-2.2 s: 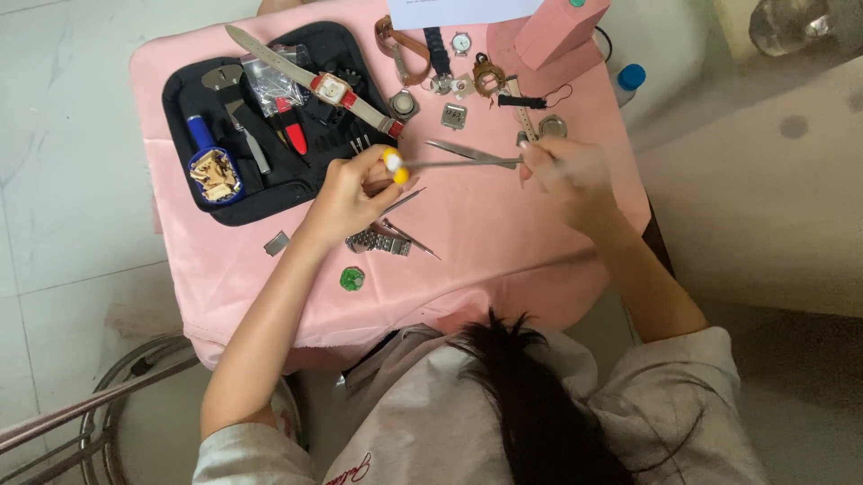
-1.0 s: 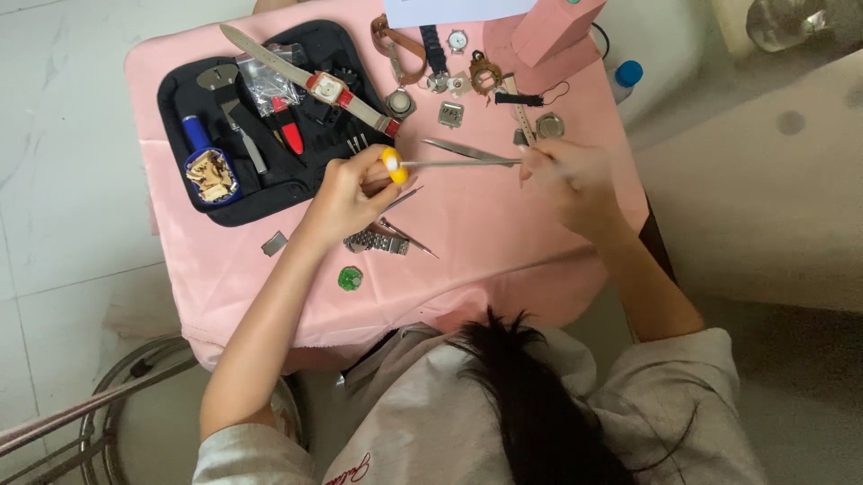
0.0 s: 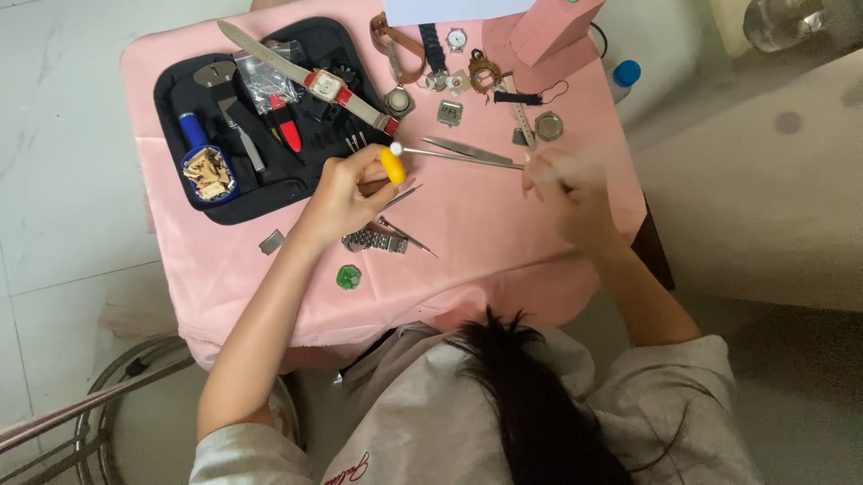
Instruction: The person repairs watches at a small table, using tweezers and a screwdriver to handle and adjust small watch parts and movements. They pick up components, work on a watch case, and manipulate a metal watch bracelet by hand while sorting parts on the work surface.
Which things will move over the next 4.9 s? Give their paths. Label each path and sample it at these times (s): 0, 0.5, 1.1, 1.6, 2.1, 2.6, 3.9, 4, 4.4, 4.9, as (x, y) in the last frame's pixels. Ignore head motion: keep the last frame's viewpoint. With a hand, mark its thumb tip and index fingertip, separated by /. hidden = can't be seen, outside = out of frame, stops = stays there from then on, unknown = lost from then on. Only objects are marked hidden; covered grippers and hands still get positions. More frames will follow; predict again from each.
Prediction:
small metal hammer with white tip: (472, 160) (467, 170) (474, 176) (460, 182) (489, 176) (484, 176) (487, 187) stops
yellow-handled screwdriver: (391, 167) (393, 167) (392, 167) (396, 164) (374, 157) (370, 155) (402, 180) (401, 180) (400, 182) (394, 174)
left hand: (401, 186)/(399, 166) (400, 186)/(398, 166) (401, 188)/(401, 166) (401, 186)/(401, 167) (393, 175)/(394, 160) (390, 173)/(392, 158) (380, 199)/(393, 172) stops
right hand: (520, 162)/(518, 196) (525, 170)/(518, 197) (530, 180)/(530, 220) (515, 176)/(517, 212) (534, 182)/(535, 207) (517, 189)/(525, 195) (395, 175)/(382, 163) (394, 176)/(382, 165) (390, 180)/(377, 166) (387, 178)/(370, 156)

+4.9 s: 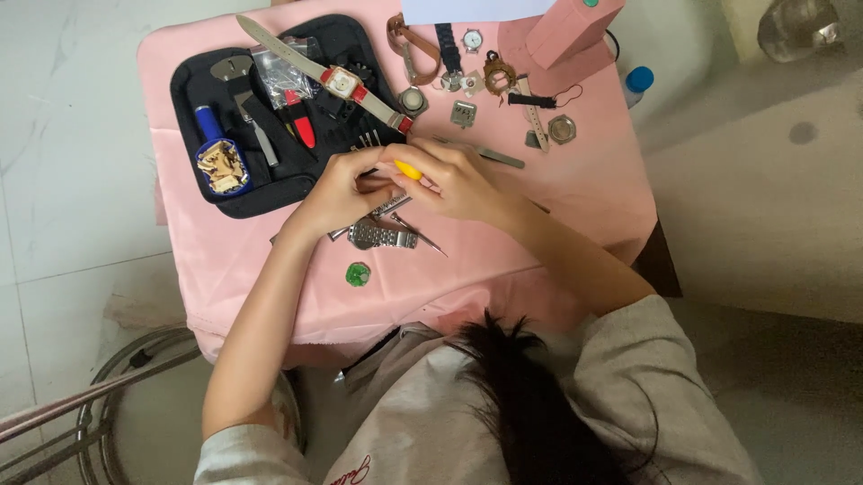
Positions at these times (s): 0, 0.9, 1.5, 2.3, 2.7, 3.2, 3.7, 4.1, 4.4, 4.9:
small metal hammer with white tip: (500, 187) (500, 187) (499, 183) (504, 177) (495, 173) (502, 182) (483, 178) (473, 103) (417, 72) (418, 117)
yellow-handled screwdriver: (406, 171) (407, 163) (414, 164) (412, 167) (411, 166) (411, 165) (409, 166) (400, 165) (389, 164) (385, 164)
left hand: (396, 197)/(403, 170) (412, 184)/(404, 123) (422, 185)/(426, 163) (421, 187)/(424, 165) (419, 187)/(424, 164) (417, 187)/(420, 168) (415, 188)/(420, 168) (414, 188)/(412, 170) (406, 188)/(400, 177) (403, 187)/(400, 170)
right hand: (398, 176)/(383, 153) (409, 169)/(388, 136) (517, 201)/(534, 204) (519, 182)/(516, 188) (519, 183)/(516, 191) (515, 187)/(517, 189) (502, 188)/(504, 186) (503, 114)/(498, 114) (451, 81)/(452, 78) (442, 112)/(449, 118)

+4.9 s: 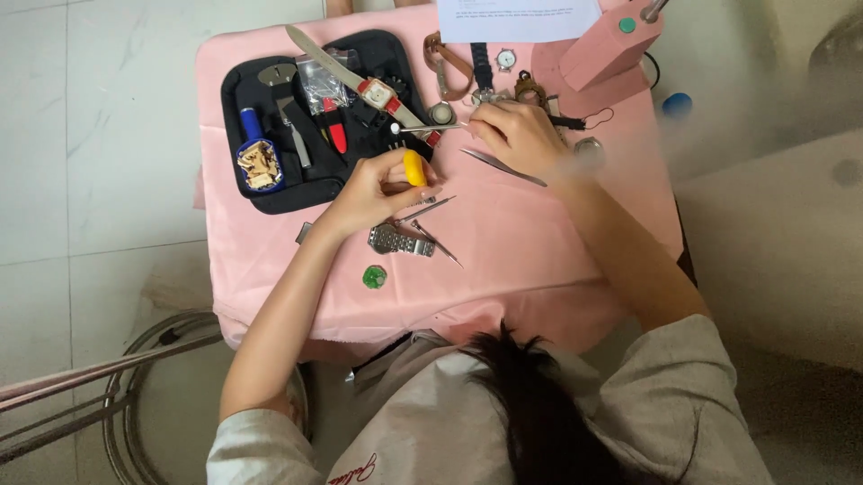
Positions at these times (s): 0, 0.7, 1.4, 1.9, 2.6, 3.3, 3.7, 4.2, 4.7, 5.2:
small metal hammer with white tip: (448, 127) (449, 127) (449, 130) (450, 129) (449, 129) (451, 128) (452, 131) (453, 110) (459, 124) (604, 27)
yellow-handled screwdriver: (414, 170) (407, 167) (405, 167) (405, 168) (404, 168) (407, 174) (393, 154) (376, 147) (300, 127) (254, 120)
left hand: (429, 192)/(428, 176) (424, 191)/(425, 175) (421, 190)/(424, 174) (422, 190)/(424, 173) (420, 188)/(423, 173) (422, 196)/(422, 174) (411, 169)/(416, 132) (394, 157)/(400, 135) (319, 113)/(309, 98) (270, 100)/(237, 74)
right hand: (472, 123)/(479, 128) (467, 137)/(474, 131) (468, 136)/(472, 132) (466, 137)/(471, 132) (465, 138)/(470, 132) (465, 140)/(468, 123) (465, 142)/(472, 126) (474, 114)/(478, 118) (477, 122)/(488, 113) (554, 74)/(540, 65)

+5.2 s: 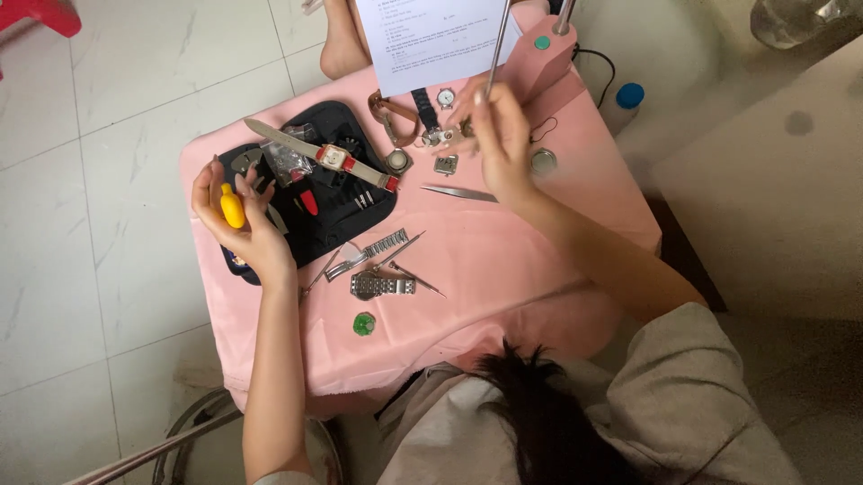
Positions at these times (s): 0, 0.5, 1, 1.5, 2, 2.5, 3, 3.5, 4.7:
small metal hammer with white tip: (496, 57) (447, 185) (480, 97) (466, 120) (488, 120) (468, 87) (499, 104) (442, 70) (448, 82)
left hand: (242, 183)/(209, 170) (241, 184)/(217, 169) (243, 184)/(222, 170) (248, 186)/(231, 168) (246, 184)/(232, 171) (255, 184)/(241, 167) stops
right hand: (474, 103)/(461, 98) (444, 145)/(416, 132) (454, 118)/(459, 90) (450, 128)/(442, 87) (445, 123)/(431, 111) (457, 117)/(456, 69) (466, 108)/(456, 89) (518, 82)/(441, 70) (494, 92)/(441, 77)

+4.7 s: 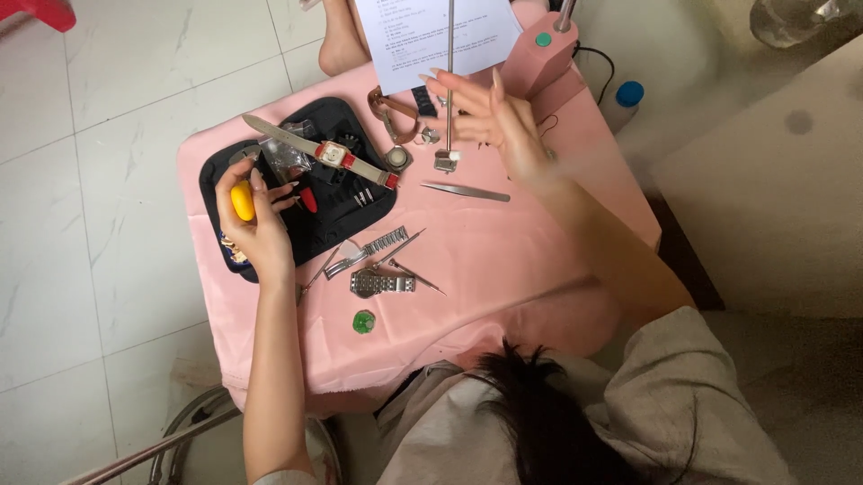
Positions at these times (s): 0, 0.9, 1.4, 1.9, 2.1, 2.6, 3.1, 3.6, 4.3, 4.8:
small metal hammer with white tip: (450, 78) (435, 110) (473, 112) (472, 96) (514, 87) (515, 57) (511, 65) (513, 59) (473, 58) (477, 82)
right hand: (496, 89)/(443, 74) (501, 86)/(433, 72) (463, 117)/(446, 85) (462, 112)/(450, 96) (527, 62)/(490, 51) (516, 73)/(503, 23) (511, 66)/(496, 49) (583, 56)/(490, 54) (593, 50)/(475, 31) (569, 58)/(452, 68)

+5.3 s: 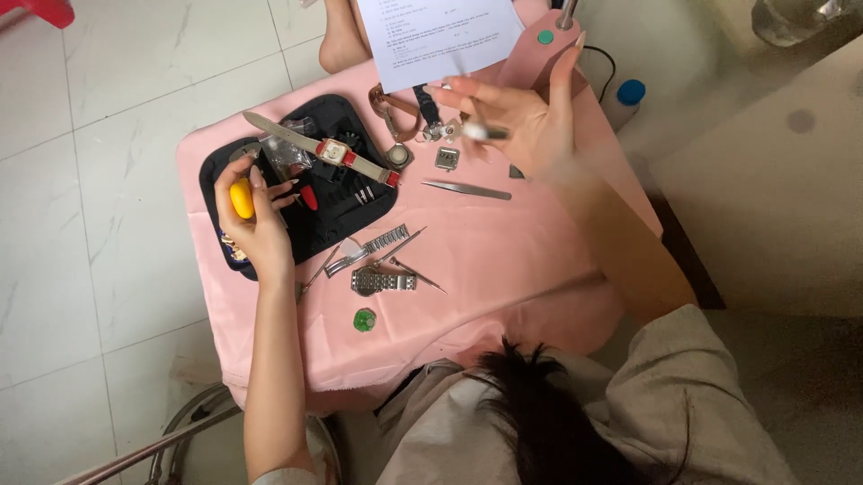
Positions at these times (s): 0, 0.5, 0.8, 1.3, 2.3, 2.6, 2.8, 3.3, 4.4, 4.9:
small metal hammer with white tip: (468, 94) (475, 76) (469, 68) (450, 94) (463, 101) (455, 82) (487, 92) (475, 85) (408, 270) (433, 275)
yellow-handled screwdriver: (243, 198) (242, 197) (241, 198) (240, 198) (246, 197) (247, 198) (248, 197) (248, 197) (270, 196) (278, 198)
left hand: (256, 179)/(245, 161) (255, 179)/(245, 160) (254, 180)/(244, 161) (253, 178)/(244, 162) (261, 178)/(251, 163) (262, 179)/(252, 163) (263, 178)/(253, 163) (262, 178)/(254, 163) (286, 179)/(284, 166) (295, 180)/(295, 167)
right hand: (575, 60)/(453, 85) (573, 56)/(467, 78) (569, 66)/(460, 46) (573, 58)/(446, 62) (571, 61)/(446, 71) (577, 64)/(451, 54) (577, 68)/(445, 78) (583, 63)/(461, 66) (444, 180)/(418, 203) (427, 272)/(436, 261)

